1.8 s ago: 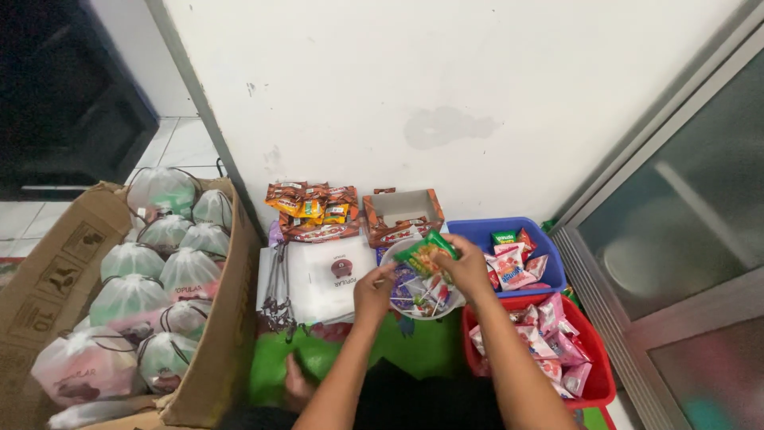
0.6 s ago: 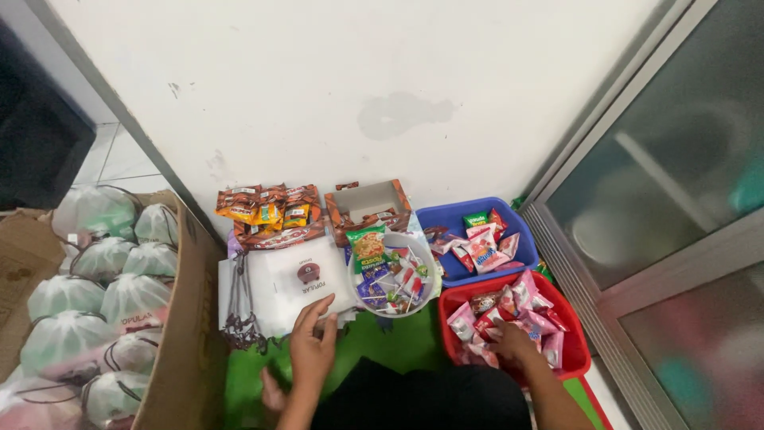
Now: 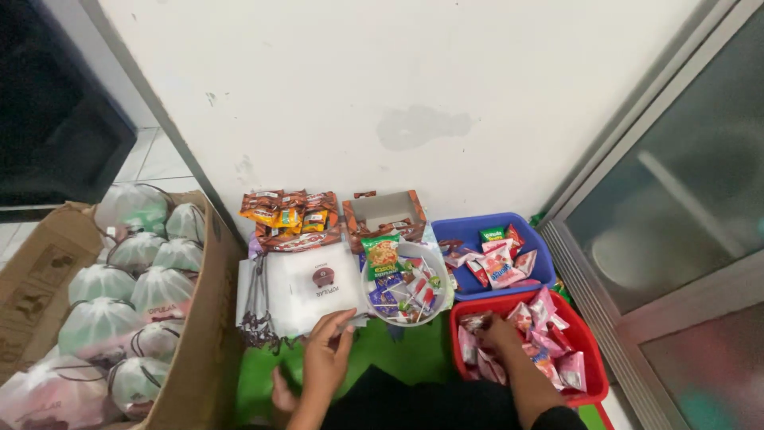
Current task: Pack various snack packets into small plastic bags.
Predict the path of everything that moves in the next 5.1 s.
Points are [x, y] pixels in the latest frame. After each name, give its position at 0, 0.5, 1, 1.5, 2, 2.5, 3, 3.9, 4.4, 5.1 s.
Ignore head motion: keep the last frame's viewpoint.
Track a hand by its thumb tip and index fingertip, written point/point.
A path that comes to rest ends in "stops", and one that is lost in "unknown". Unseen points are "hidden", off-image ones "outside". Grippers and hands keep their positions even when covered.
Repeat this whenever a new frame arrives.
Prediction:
green snack packet: [382, 256] [382, 256] [382, 256] [382, 256] [382, 256] [382, 256] [382, 256] [373, 249] [375, 262] [336, 334]
brown snack packet with white logo: [475, 322] [474, 289] [399, 307] [386, 314] [403, 262] [385, 272] [382, 274] [374, 285] stops
left hand: [350, 327]/[355, 311] [389, 323]/[392, 308] [381, 316]/[381, 315] [361, 291]/[374, 283] [404, 271]/[399, 254] [377, 267]/[380, 257] [339, 275]/[341, 266] [303, 285]/[302, 278] [315, 308]/[320, 292] [314, 324]/[327, 285]
right hand: [476, 331]/[488, 321] [478, 301]/[482, 306] [424, 310]/[429, 304] [403, 329]/[410, 334] [404, 281]/[414, 278] [397, 274]/[407, 268] [399, 277]/[409, 251] [393, 250]/[386, 228] [405, 262]/[402, 246] [382, 339]/[377, 334]

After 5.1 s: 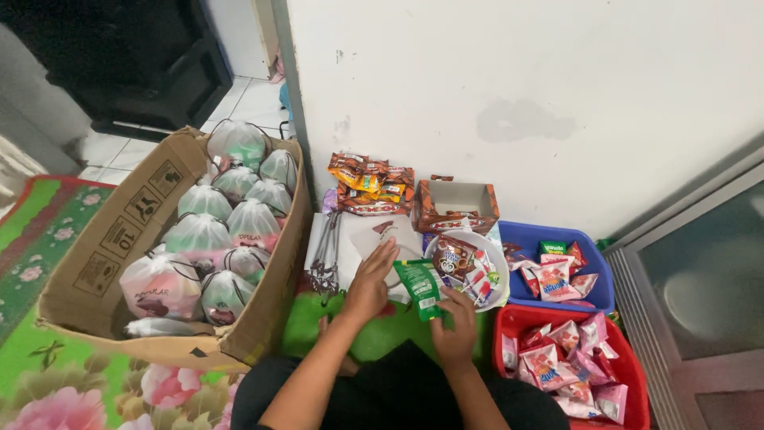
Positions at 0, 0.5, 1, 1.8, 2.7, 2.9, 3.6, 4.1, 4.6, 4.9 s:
green snack packet: [420, 288] [412, 302] [411, 297] [393, 287] [399, 255] [398, 252] [393, 247] stops
brown snack packet with white logo: [454, 257] [454, 257] [454, 257] [454, 257] [454, 257] [454, 257] [454, 257] [453, 256] [447, 255] [424, 279]
translucent drawstring bag: [387, 246] [392, 251] [391, 254] [390, 256] [394, 261] [394, 260] [393, 257] stops
left hand: [376, 282]/[399, 249] [375, 292]/[406, 248] [387, 293]/[414, 266] [388, 267]/[364, 262] [391, 294]/[390, 280] [392, 292]/[392, 280] [392, 289]/[387, 272] [378, 287]/[354, 257] [398, 274]/[405, 263] [394, 262]/[408, 267]
right hand: [440, 311]/[438, 305] [431, 317]/[435, 319] [423, 312]/[420, 305] [408, 305]/[404, 297] [402, 303]/[412, 300] [394, 307]/[407, 307] [394, 297]/[408, 302] [475, 249]/[477, 237] [466, 268]/[466, 267] [443, 286]/[444, 282]

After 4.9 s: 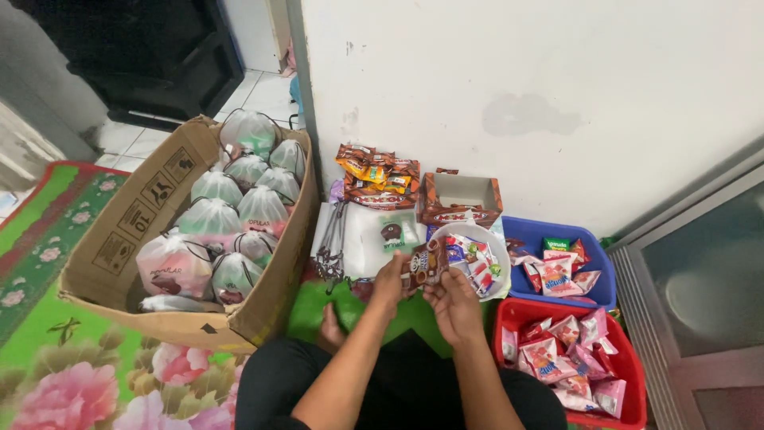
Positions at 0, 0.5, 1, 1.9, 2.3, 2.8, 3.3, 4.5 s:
green snack packet: [398, 233] [398, 233] [398, 233] [398, 233] [398, 233] hidden hidden [373, 230]
brown snack packet with white logo: [424, 266] [423, 284] [407, 311] [399, 269] [395, 249] [387, 235] [379, 227] hidden
left hand: [396, 251]/[410, 257] [408, 260]/[410, 258] [403, 280]/[402, 278] [382, 279]/[386, 270] [386, 279]/[388, 273] [385, 278]/[387, 272] [375, 267]/[368, 253] [407, 243]/[407, 221]
right hand: [443, 275]/[444, 271] [444, 277]/[442, 272] [423, 320]/[423, 311] [405, 284]/[411, 280] [400, 272]/[401, 273] [392, 280]/[398, 287] [378, 278]/[373, 278] [410, 242]/[400, 237]

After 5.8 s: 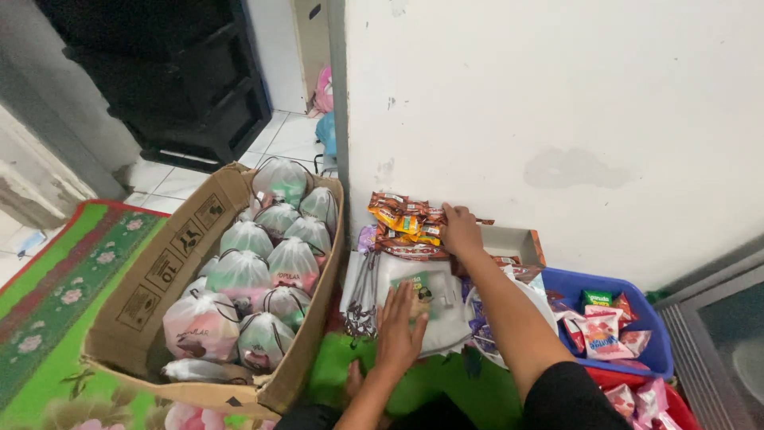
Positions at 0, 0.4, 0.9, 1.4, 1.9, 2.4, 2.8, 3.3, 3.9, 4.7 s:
small brown wafer packet: [438, 214] [450, 226] [441, 326] [443, 353] [467, 371] [449, 366] [445, 318] [444, 302] [442, 295] [442, 294]
left hand: [425, 314]/[410, 283] [417, 311]/[412, 291] [425, 299]/[424, 298] [428, 323]/[429, 321] [431, 367]/[434, 343] [431, 346]/[437, 335] [435, 354]/[440, 351] [438, 350]/[444, 344] [439, 346]/[446, 341] [440, 343]/[446, 340]
right hand: [442, 227]/[446, 204] [455, 238]/[463, 224] [439, 347]/[452, 320] [466, 356]/[463, 354] [484, 388]/[487, 386] [462, 378]/[463, 375] [449, 342]/[455, 340] [441, 343]/[438, 337] [427, 345]/[436, 354] [425, 347]/[425, 354]

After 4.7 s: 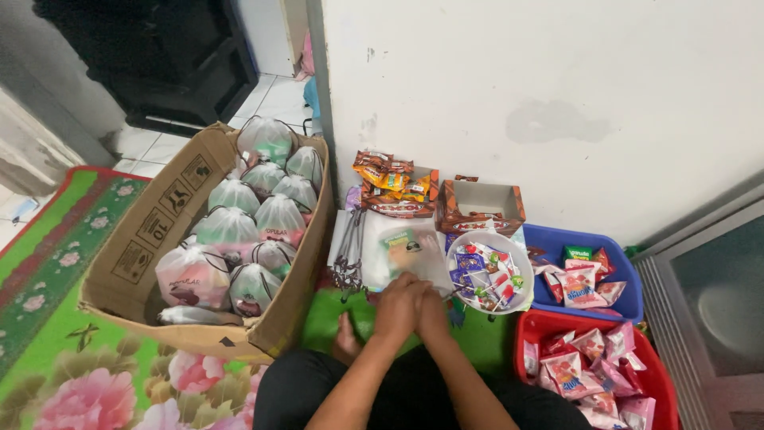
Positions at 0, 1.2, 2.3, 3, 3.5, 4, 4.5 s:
purple-wrapped lollipop: hidden [483, 263] [434, 315] [432, 312] [417, 308] [422, 309] [410, 256]
left hand: [423, 288]/[429, 285] [403, 289]/[404, 264] [428, 301]/[430, 304] [426, 305]/[426, 308] [403, 295]/[405, 288] [391, 296]/[396, 275] [399, 290]/[406, 279]
right hand: [411, 295]/[411, 302] [473, 277]/[468, 272] [445, 317]/[443, 315] [428, 335]/[427, 328] [427, 341]/[424, 340] [429, 340]/[426, 339] [411, 293]/[413, 288]

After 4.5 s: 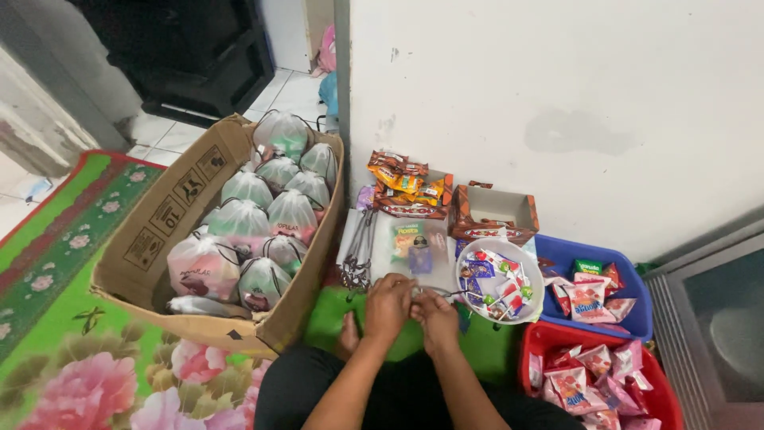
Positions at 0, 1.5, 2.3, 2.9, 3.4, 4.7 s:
small brown wafer packet: [438, 241] [438, 241] [440, 252] [438, 257] [437, 250] hidden
purple-wrapped lollipop: [420, 259] [418, 236] [423, 243] [420, 246] [418, 245] hidden
left hand: [407, 293]/[415, 282] [384, 298]/[382, 295] [352, 286]/[358, 286] [340, 282]/[345, 278] [387, 277]/[407, 258] [400, 239]/[398, 233]
right hand: [417, 296]/[420, 291] [462, 303]/[463, 283] [469, 311]/[466, 308] [492, 305]/[488, 307] [402, 307]/[414, 261] [425, 247]/[431, 243]

